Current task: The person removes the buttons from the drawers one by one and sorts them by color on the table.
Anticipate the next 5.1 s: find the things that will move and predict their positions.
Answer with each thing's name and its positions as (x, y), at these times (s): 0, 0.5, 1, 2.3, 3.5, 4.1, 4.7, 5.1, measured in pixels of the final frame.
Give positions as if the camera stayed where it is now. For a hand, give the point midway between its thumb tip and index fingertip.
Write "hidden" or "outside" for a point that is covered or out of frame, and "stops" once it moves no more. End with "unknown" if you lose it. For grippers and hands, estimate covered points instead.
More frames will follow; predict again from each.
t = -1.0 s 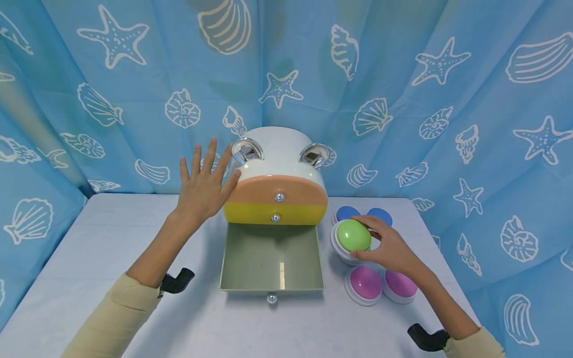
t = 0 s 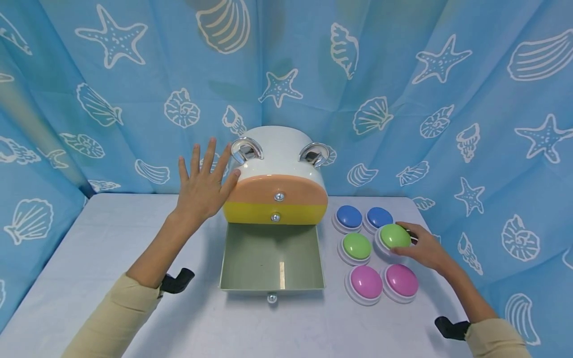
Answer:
right hand: (393, 234) (392, 240) (388, 242) (384, 234) (296, 297) (280, 299) (279, 297) (280, 288)

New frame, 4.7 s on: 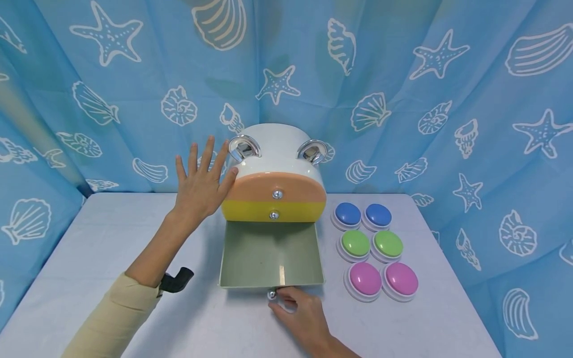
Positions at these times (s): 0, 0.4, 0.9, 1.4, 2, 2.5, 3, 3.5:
gray-green drawer with silver knob: (271, 258) (273, 252) (272, 243) (271, 236) (270, 229) stops
right hand: (278, 294) (279, 286) (277, 271) (275, 253) (275, 235) (275, 231) (276, 231) (281, 235)

